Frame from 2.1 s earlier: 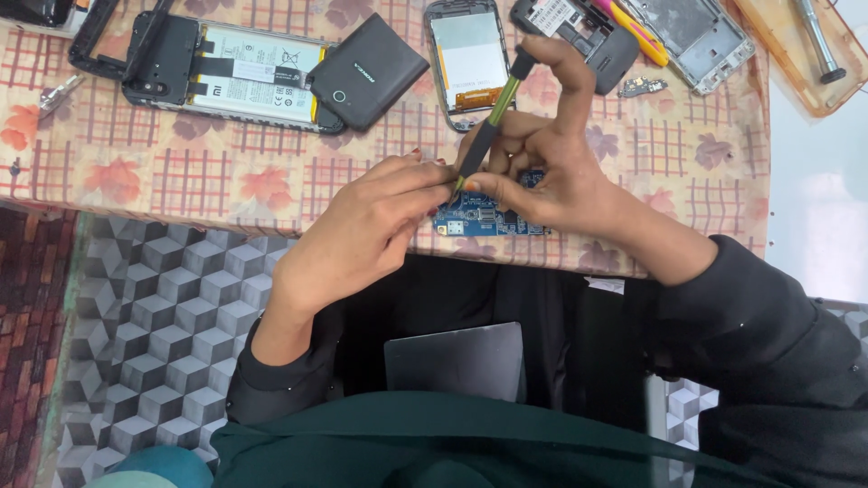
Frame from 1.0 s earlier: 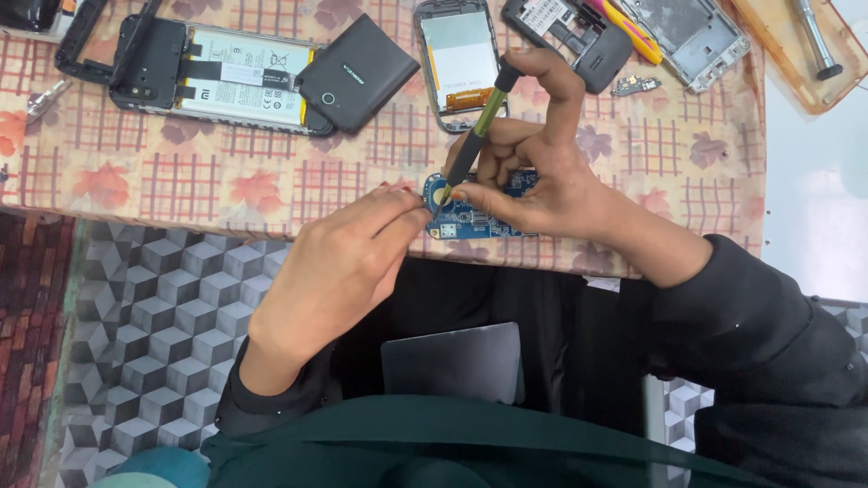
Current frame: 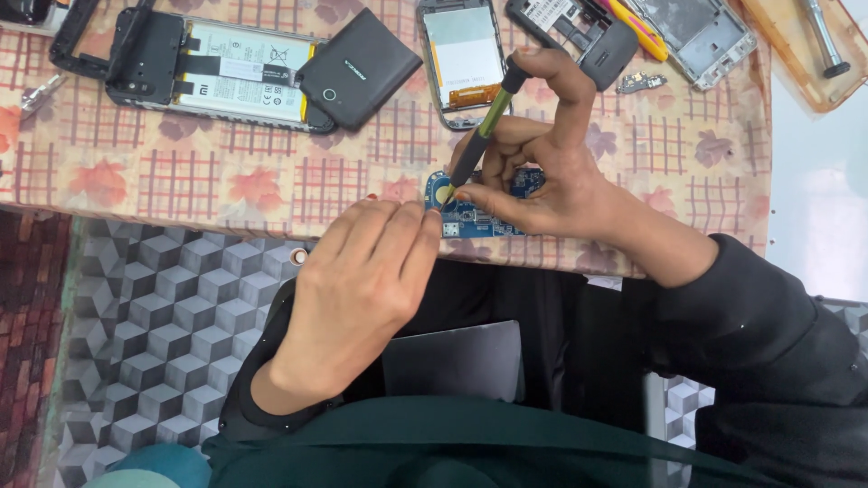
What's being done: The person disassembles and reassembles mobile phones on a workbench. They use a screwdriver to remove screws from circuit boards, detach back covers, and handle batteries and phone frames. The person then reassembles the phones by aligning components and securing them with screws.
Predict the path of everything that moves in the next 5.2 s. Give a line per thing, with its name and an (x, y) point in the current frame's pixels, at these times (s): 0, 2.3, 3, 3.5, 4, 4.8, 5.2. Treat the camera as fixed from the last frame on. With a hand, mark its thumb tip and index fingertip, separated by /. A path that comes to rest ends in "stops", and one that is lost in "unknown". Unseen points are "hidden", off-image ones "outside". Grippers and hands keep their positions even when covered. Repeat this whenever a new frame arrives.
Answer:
green and black screwdriver: (484, 130) (502, 155) (503, 155) (499, 161) (504, 157) stops
left hand: (415, 245)/(426, 215) (437, 239)/(439, 186) stops
right hand: (466, 176)/(482, 100) (466, 181)/(545, 111) (467, 184)/(529, 97) (470, 189)/(524, 111) (468, 184)/(529, 97) (468, 179)/(502, 115) (470, 180)/(516, 104)

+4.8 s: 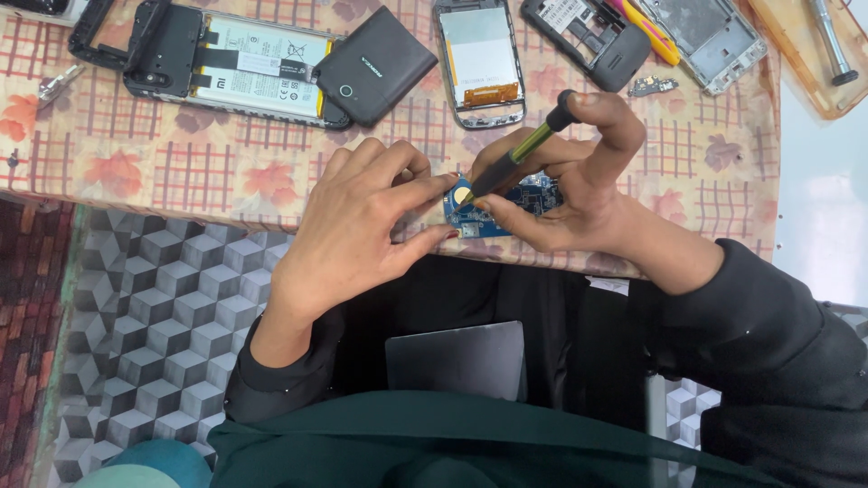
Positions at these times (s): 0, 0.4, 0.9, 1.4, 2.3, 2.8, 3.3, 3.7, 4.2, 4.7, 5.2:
green and black screwdriver: (518, 153) (517, 154) (517, 154) (516, 156) (516, 156) (509, 163) (524, 158) (522, 162) (523, 164) (531, 140) (513, 129)
blue circuit board: (502, 205) (502, 204) (502, 204) (501, 205) (502, 205) (501, 207) (505, 208) (501, 216) (501, 216) (482, 218) (460, 196)
left hand: (447, 238)/(450, 185) (447, 238)/(449, 185) (445, 238)/(448, 186) (447, 238)/(450, 185) (447, 239)/(449, 186) (445, 238)/(448, 186) (447, 239)/(446, 213) (474, 266)/(473, 211) (475, 265)/(476, 208) (444, 252)/(457, 196) (447, 235)/(460, 195)
right hand: (477, 179)/(514, 116) (479, 180)/(528, 105) (481, 181)/(506, 135) (479, 180)/(516, 120) (476, 180)/(511, 123) (475, 189)/(530, 113) (498, 196)/(560, 98) (502, 204)/(553, 105) (509, 203)/(547, 108) (525, 190)/(553, 63) (505, 174)/(545, 48)

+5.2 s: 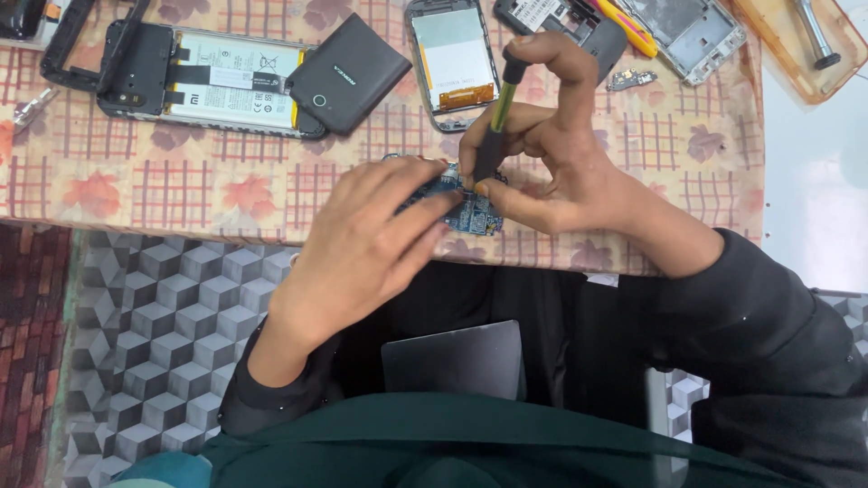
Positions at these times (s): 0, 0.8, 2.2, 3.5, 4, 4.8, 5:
green and black screwdriver: (495, 129) (487, 120) (507, 164) (489, 105) (487, 103) (497, 98) (496, 98)
left hand: (436, 237)/(447, 197) (452, 238)/(455, 205) (454, 237)/(459, 206) stops
right hand: (491, 174)/(521, 46) (493, 184)/(488, 46) (493, 198)/(517, 139) (474, 167)/(487, 27) (476, 153)/(492, 31) (480, 145)/(513, 23) (477, 148)/(508, 23)

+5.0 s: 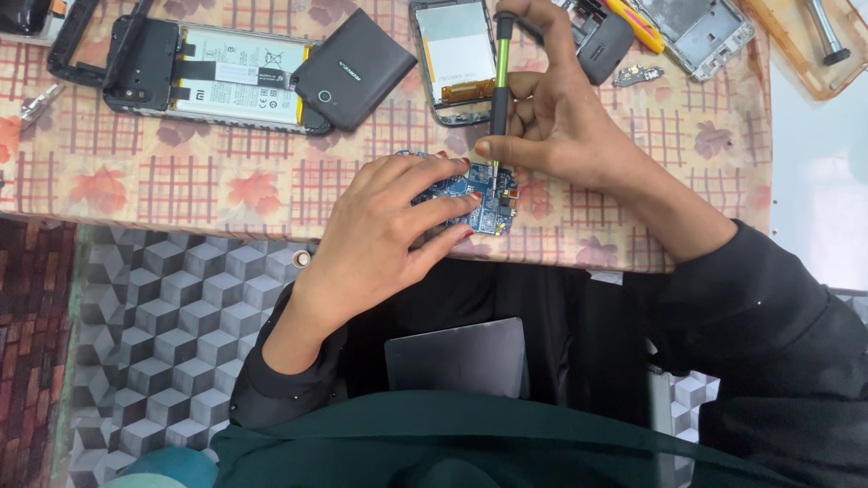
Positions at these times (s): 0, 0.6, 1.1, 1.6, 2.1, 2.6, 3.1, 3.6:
green and black screwdriver: (500, 95) (504, 99) (502, 98) (496, 104) (496, 107) (500, 98) (495, 99) (483, 113)
right hand: (482, 145)/(514, 19) (483, 156)/(519, 22) (489, 129)/(506, 21) (476, 125)/(502, 14) (482, 135)/(505, 36) (483, 120)/(517, 24) (481, 122)/(507, 18) (468, 139)/(488, 37)

